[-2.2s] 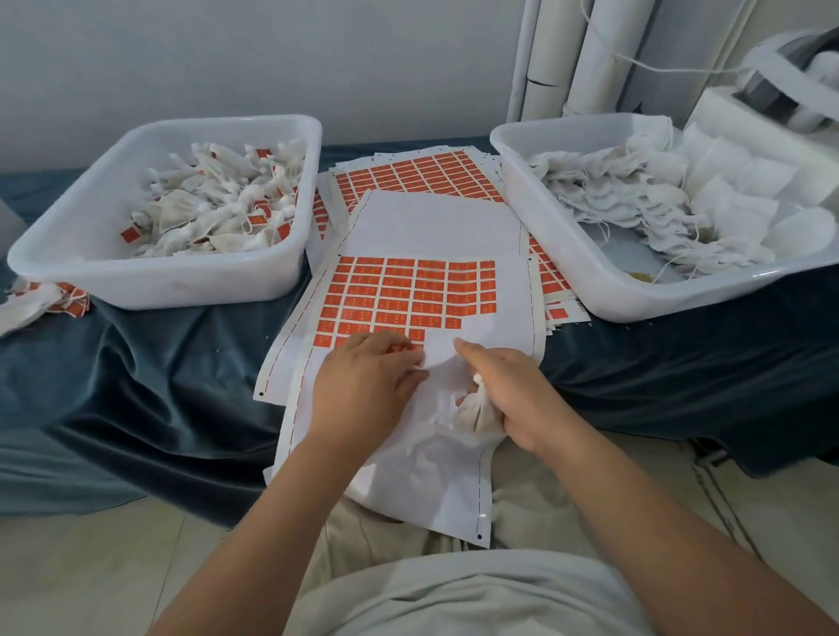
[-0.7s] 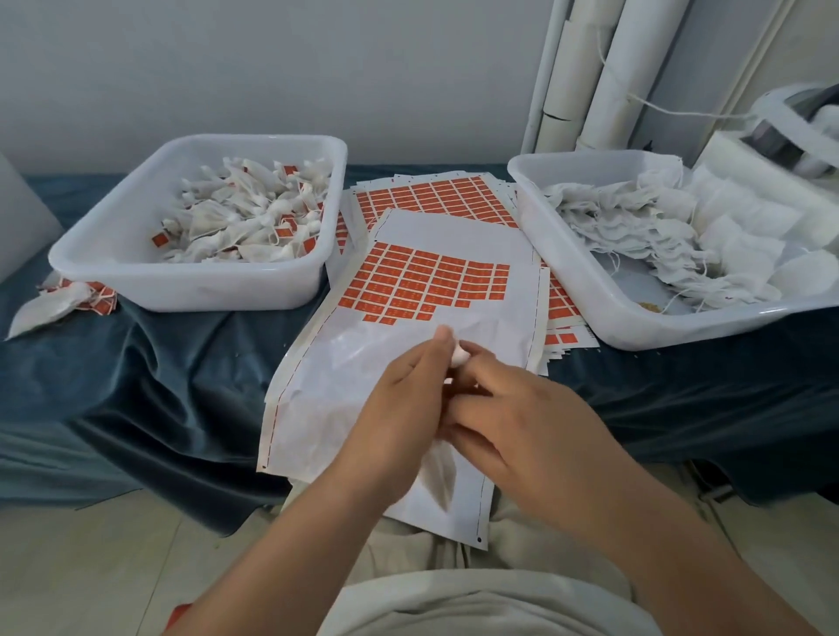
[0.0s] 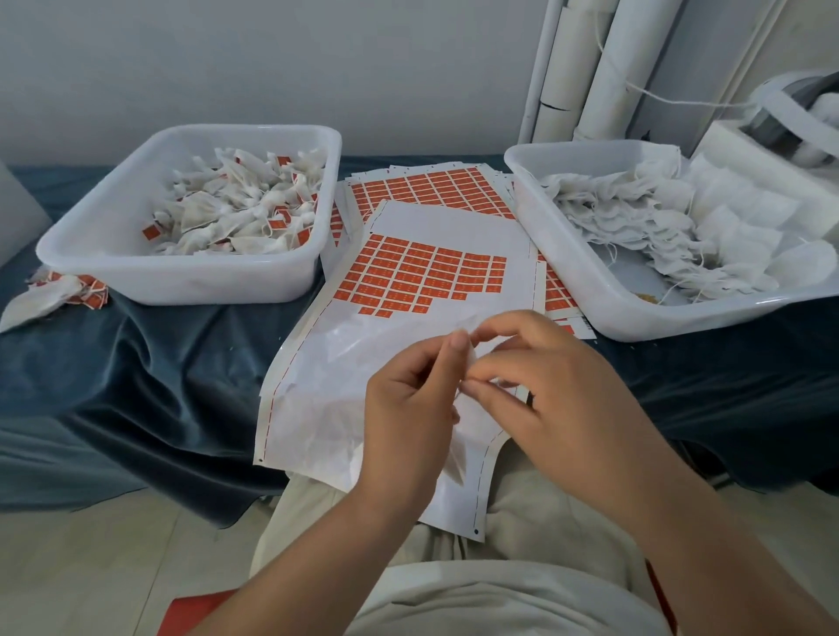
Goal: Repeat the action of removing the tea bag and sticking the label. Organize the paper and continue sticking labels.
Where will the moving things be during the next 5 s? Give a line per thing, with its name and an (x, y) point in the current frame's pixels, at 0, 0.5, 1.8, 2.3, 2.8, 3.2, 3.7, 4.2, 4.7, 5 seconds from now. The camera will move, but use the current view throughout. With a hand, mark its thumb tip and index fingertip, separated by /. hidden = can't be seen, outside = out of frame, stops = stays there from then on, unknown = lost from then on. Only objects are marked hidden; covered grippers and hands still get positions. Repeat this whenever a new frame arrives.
white tea bag: (455, 456) (436, 449) (471, 465) (458, 460) (454, 454) (445, 458) (433, 430) (388, 373) hidden hidden
small orange label: (469, 354) (472, 365) (474, 365) (493, 376) (484, 373) (505, 388) (470, 356) (399, 297) (334, 258) (301, 237)
left hand: (456, 331)/(485, 342) (462, 341)/(486, 355) (479, 359)/(492, 371) (484, 367)/(491, 377) (464, 358)/(491, 350) (495, 375)/(509, 383) (459, 349)/(470, 359) (386, 292)/(393, 298) (241, 146)/(240, 172) (275, 166)/(278, 172)
right hand: (468, 384)/(461, 386) (471, 378)/(470, 390) (472, 365)/(491, 371) (489, 353)/(496, 367) (487, 344)/(482, 359) (481, 340)/(486, 364) (475, 355)/(474, 363) (497, 332)/(473, 336) (507, 337)/(498, 352) (631, 239)/(624, 250)

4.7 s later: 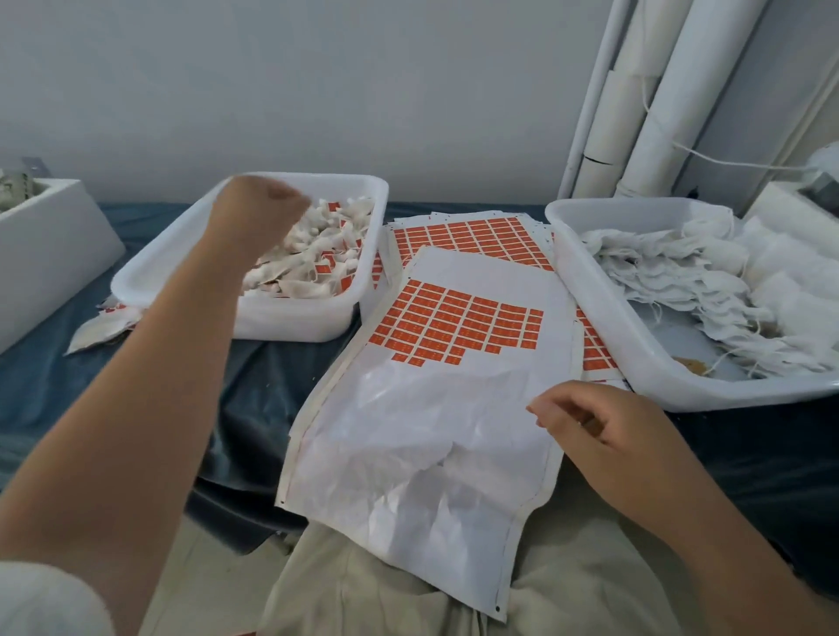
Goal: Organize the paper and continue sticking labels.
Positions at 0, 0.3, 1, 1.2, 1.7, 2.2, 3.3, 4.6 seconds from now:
white tea bag: hidden hidden hidden (665, 298) (666, 285) (494, 462) (493, 478) (548, 460)
small orange label: (373, 311) (342, 289) (282, 246) stops
left hand: (294, 200)/(291, 222) (324, 221)/(326, 224) (463, 377)/(472, 382) (451, 365)/(460, 375) (472, 371)/(483, 379) (543, 404)/(531, 383) (537, 436)/(535, 450) (539, 440)/(546, 476)
right hand: (541, 406)/(530, 419) (676, 312)/(668, 321) (650, 312)/(666, 308) (663, 283)/(654, 294) (705, 226)/(685, 249) (529, 368)/(521, 397) (624, 361)/(608, 379) (534, 427)/(546, 432)

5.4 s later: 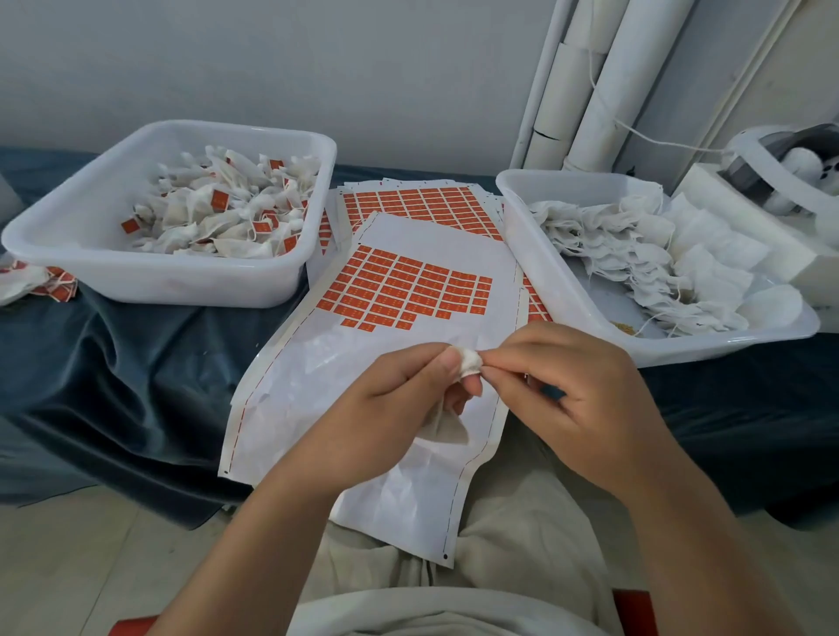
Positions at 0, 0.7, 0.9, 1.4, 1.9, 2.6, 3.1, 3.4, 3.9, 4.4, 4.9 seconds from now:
left hand: (454, 343)/(481, 390) (449, 337)/(460, 388) (457, 342)/(459, 381) (461, 351)/(476, 391) (444, 334)/(463, 372) (460, 347)/(475, 385) (449, 340)/(470, 384) (457, 348)/(473, 396) (462, 348)/(477, 397) (450, 329)/(480, 387) (450, 334)/(480, 386)
right hand: (491, 365)/(475, 360) (475, 363)/(467, 367) (475, 369)/(450, 378) (483, 377)/(481, 385) (477, 365)/(461, 366) (492, 370)/(472, 377) (488, 363)/(474, 364) (492, 369)/(469, 373) (486, 369)/(478, 384) (485, 358)/(475, 364) (490, 375)/(489, 390)

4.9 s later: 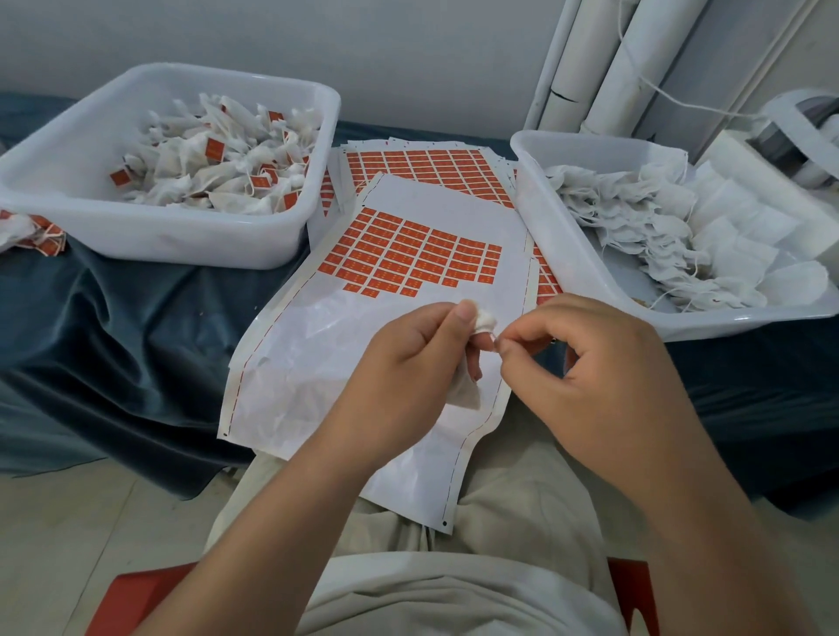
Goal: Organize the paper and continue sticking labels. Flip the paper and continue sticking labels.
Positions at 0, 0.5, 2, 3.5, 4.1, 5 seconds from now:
white tea bag: (465, 384) (462, 363) (506, 374) (775, 396) (590, 441) (616, 407)
partly used sheet of orange labels: (379, 325) (379, 325) (382, 327) (436, 179) (401, 268) (425, 271)
left hand: (462, 297)/(491, 354) (507, 324)/(514, 318) (404, 311)/(393, 285) outside/(361, 13) (295, 148)/(254, 131) (542, 367)/(548, 305)
right hand: (503, 343)/(500, 358) (507, 342)/(485, 354) (551, 306)/(555, 316) (834, 217)/(736, 241) (507, 343)/(507, 364) (594, 303)/(571, 317)

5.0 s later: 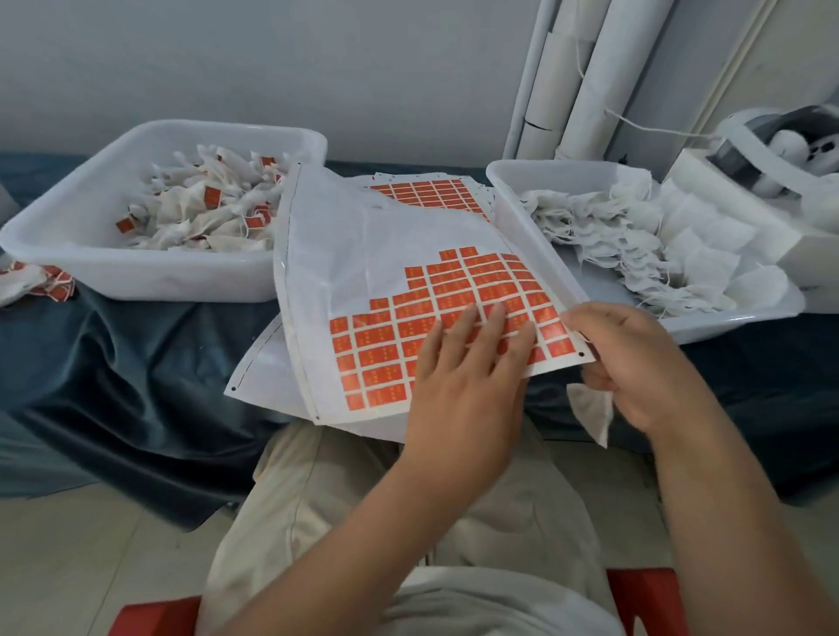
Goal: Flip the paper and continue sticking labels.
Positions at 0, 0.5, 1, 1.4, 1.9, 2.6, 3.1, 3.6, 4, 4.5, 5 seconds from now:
white tea bag: (591, 412) (591, 432) (484, 425) (490, 425) (502, 421) (499, 416) (497, 419) (495, 422) (507, 418) (537, 421) (573, 351)
partly used sheet of orange labels: (406, 295) (406, 299) (361, 288) (367, 292) (374, 292) (379, 298) (373, 297) (370, 299) (371, 298) (375, 297) (380, 300)
small orange label: hidden hidden hidden hidden hidden hidden hidden hidden (430, 350) (413, 331) (406, 329)
left hand: (520, 378)/(521, 320) (480, 390)/(494, 345) (445, 345)/(443, 324) (453, 358)/(453, 346) (450, 359)/(451, 342) (455, 363)/(454, 343) (449, 358)/(446, 360) (441, 367)/(439, 365) (420, 339)/(428, 344) (398, 318)/(404, 323) (404, 328)/(405, 325)
right hand: (563, 316)/(545, 330) (529, 348)/(519, 362) (463, 343)/(452, 342) (460, 358)/(450, 374) (460, 358)/(446, 365) (466, 346)/(456, 344) (461, 361)/(459, 365) (464, 348)/(453, 361) (474, 356)/(465, 366) (490, 361)/(482, 374) (593, 289)/(568, 262)

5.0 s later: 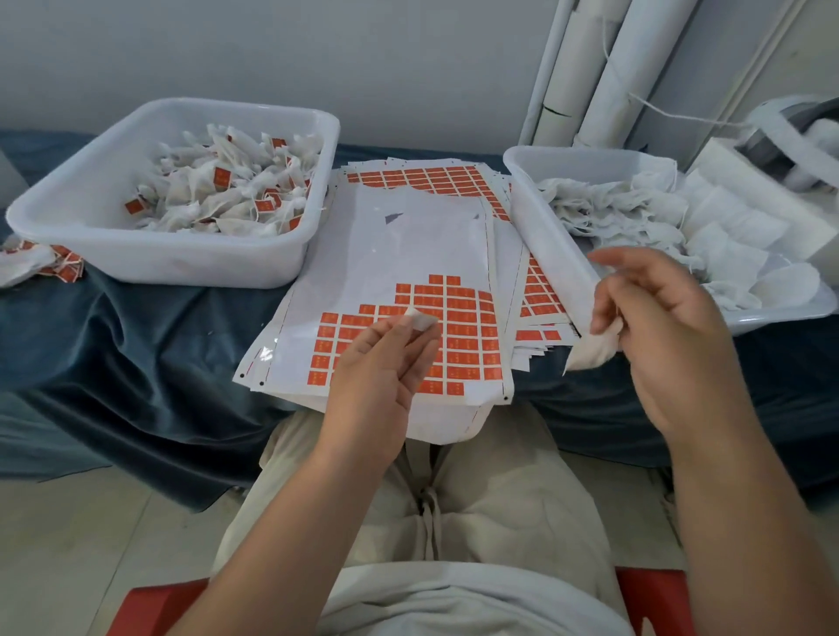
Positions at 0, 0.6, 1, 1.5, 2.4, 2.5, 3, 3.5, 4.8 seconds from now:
white tea bag: (594, 348) (471, 449) (479, 424) (480, 403) (441, 375) (435, 375) (421, 403) (408, 431) (412, 442)
small orange label: (419, 320) (450, 328) (473, 335) (463, 332) (488, 351) (484, 353) (478, 364) (468, 355) (468, 340)
left hand: (418, 319)/(418, 316) (486, 340)/(494, 336) (482, 335)/(490, 338) (470, 329)/(473, 342) (470, 338)/(494, 357) (470, 336)/(491, 363) (465, 332)/(475, 375) (430, 311)/(455, 374) (455, 330)/(469, 337)
right hand: (618, 284)/(593, 254) (490, 328)/(478, 297) (496, 325)/(486, 309) (497, 338)/(474, 321) (498, 330)/(489, 314) (495, 333)/(485, 319) (486, 340)/(471, 320) (484, 335)/(474, 313) (475, 342)/(467, 364)

